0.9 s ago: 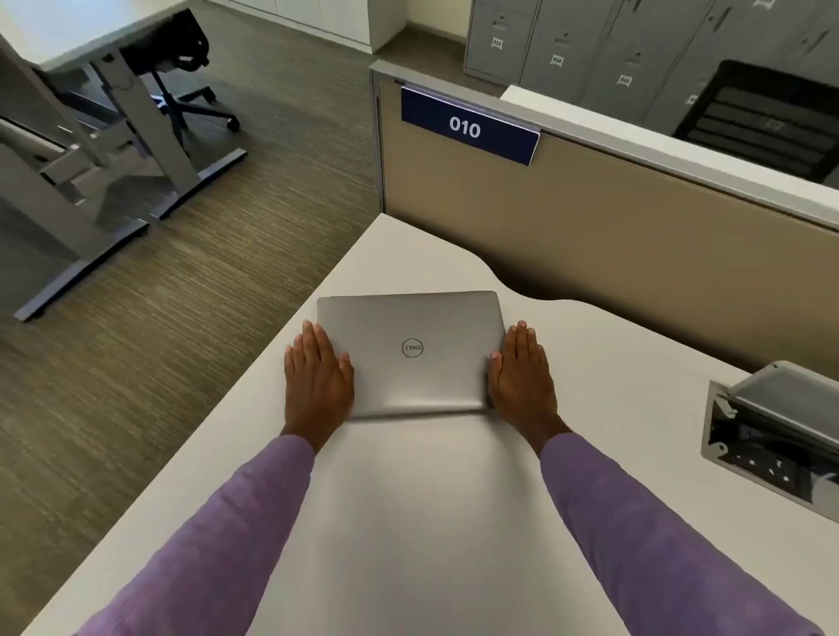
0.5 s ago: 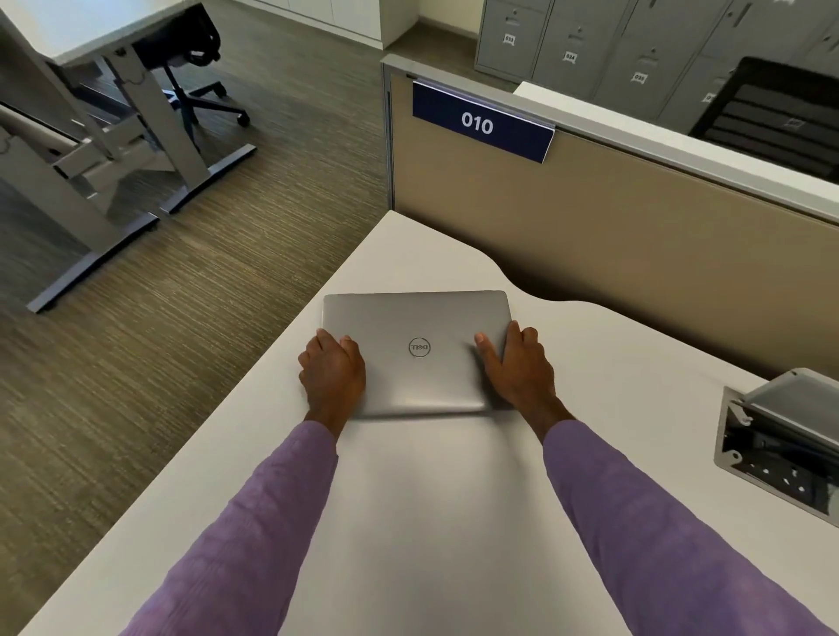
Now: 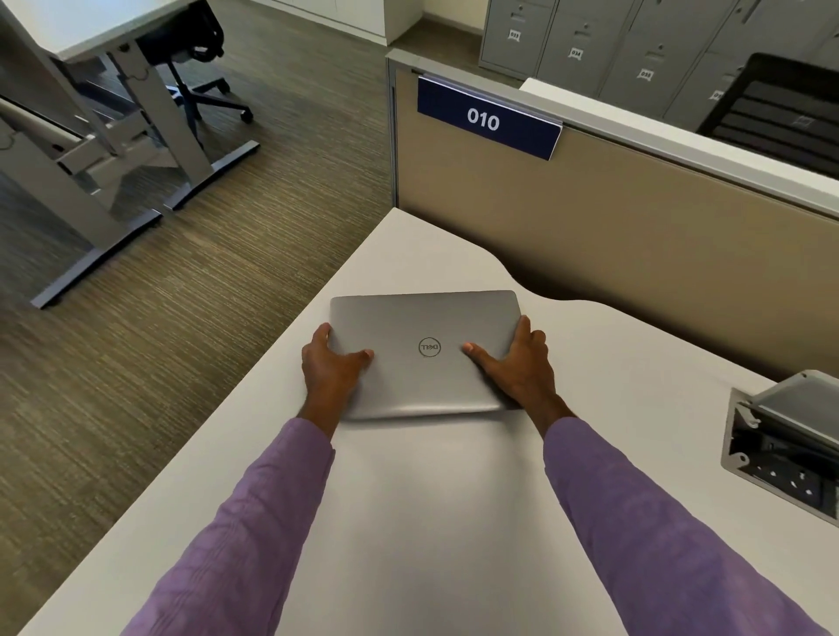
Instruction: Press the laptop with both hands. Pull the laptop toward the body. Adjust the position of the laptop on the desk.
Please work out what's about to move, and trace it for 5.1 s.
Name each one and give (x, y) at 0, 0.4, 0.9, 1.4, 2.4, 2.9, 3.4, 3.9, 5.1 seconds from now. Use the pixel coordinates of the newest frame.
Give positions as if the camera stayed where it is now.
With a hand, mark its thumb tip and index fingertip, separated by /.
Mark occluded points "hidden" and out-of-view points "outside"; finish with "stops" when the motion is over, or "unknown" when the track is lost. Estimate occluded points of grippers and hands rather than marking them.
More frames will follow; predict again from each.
closed silver Dell laptop: (429, 349) (428, 359) (443, 399) (472, 492) outside outside outside outside outside
left hand: (370, 349)/(327, 325) (371, 364)/(321, 325) (377, 403)/(324, 356) (396, 493)/(338, 433) outside/(377, 574) outside/(383, 616) outside/(383, 620) outside/(384, 620) outside/(401, 588)
right hand: (464, 346)/(518, 323) (466, 355)/(520, 326) (485, 397)/(546, 360) (520, 497)/(588, 445) outside/(666, 629) outside outside outside outside

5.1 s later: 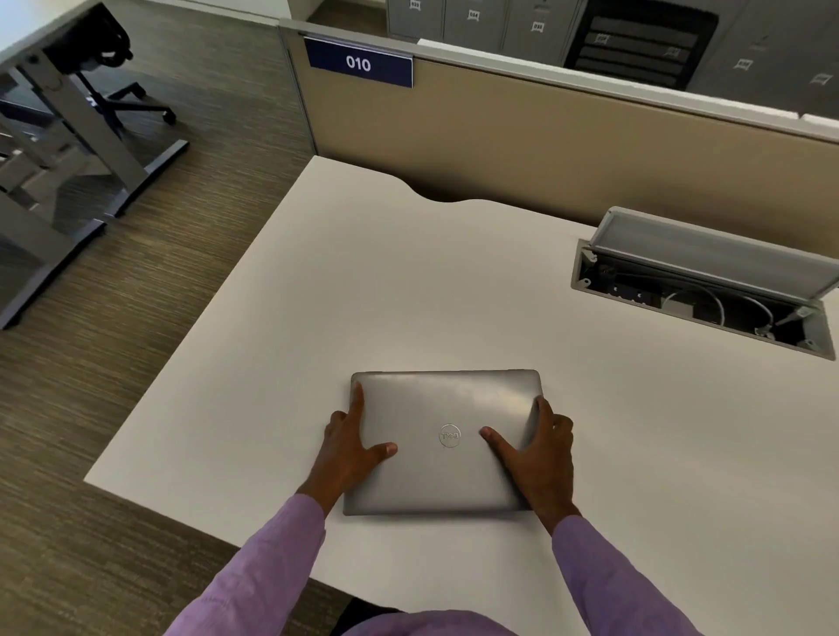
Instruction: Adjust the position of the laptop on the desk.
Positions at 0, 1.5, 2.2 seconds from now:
closed silver Dell laptop: (448, 438) (479, 442) (479, 441)
left hand: (396, 443)/(351, 381) (427, 430)/(405, 360) (428, 405)/(398, 360)
right hand: (483, 431)/(534, 401) (528, 449)/(576, 435) (527, 449)/(574, 434)

